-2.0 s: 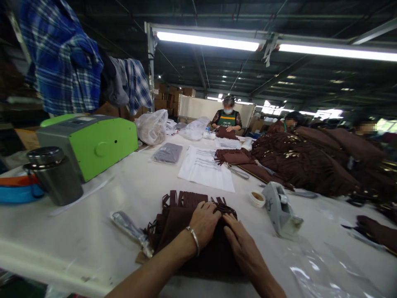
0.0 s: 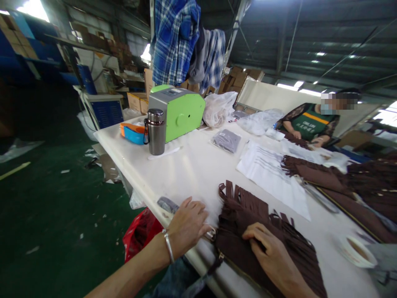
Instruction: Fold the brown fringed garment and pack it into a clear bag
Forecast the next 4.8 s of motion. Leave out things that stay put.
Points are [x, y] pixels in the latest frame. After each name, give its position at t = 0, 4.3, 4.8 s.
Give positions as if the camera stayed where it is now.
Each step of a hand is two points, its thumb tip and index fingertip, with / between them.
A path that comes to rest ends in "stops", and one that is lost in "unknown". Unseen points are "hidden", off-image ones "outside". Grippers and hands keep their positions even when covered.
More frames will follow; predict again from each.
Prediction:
brown fringed garment: [264, 244] [251, 243] [266, 255]
left hand: [211, 228]/[210, 218] [216, 200]/[227, 201] [271, 246]/[258, 213]

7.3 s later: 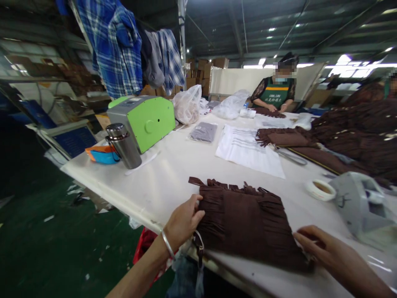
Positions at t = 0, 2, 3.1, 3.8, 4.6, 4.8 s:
brown fringed garment: [245, 223] [253, 214] [255, 224] stops
left hand: [200, 210]/[202, 199] [223, 181]/[221, 184] [215, 191]/[225, 185] [221, 187]/[226, 187] [223, 183]/[226, 184] [224, 186]/[227, 186]

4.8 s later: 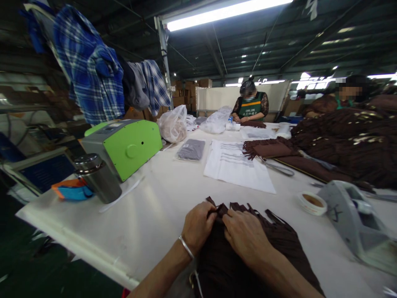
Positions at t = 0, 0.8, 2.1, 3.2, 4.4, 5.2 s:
brown fringed garment: [251, 258] [251, 261] [262, 257] [248, 260] [250, 237] [243, 211]
left hand: [213, 215]/[217, 214] [219, 239]/[220, 215] [300, 295]/[287, 238] [234, 230]/[233, 230] [219, 205]/[209, 215] [229, 194]/[232, 193]
right hand: [229, 224]/[226, 227] [287, 249]/[280, 246] [292, 223]/[280, 214] [284, 262]/[262, 240] [285, 216]/[285, 236] [262, 192]/[244, 198]

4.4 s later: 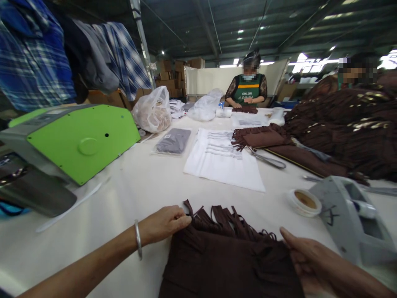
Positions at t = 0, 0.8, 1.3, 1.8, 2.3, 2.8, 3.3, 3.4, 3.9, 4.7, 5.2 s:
brown fringed garment: [230, 261] [222, 225] [227, 245] outside outside outside [248, 250] [245, 247] [238, 236] stops
left hand: [193, 219]/[181, 230] [206, 203]/[212, 197] [201, 260]/[219, 267] [166, 245]/[183, 241] [161, 255]/[165, 247] [177, 265]/[178, 227] [198, 200]/[193, 186] [190, 202]/[188, 189] outside/[164, 282] [145, 281]/[155, 269] [145, 284]/[155, 270]
right hand: [275, 229]/[273, 255] [248, 200]/[226, 205] unknown

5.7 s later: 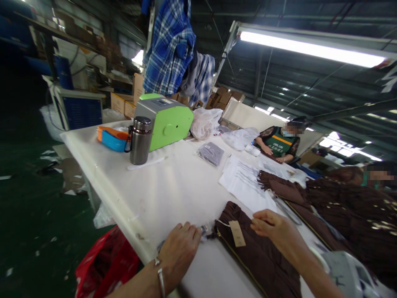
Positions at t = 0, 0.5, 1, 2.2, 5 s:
left hand: [194, 240]/[200, 233] [193, 240]/[200, 232] [193, 240]/[200, 232] [247, 294]/[246, 285] unknown
right hand: [253, 220]/[252, 218] [240, 250]/[233, 226] [249, 224]/[245, 221] outside outside

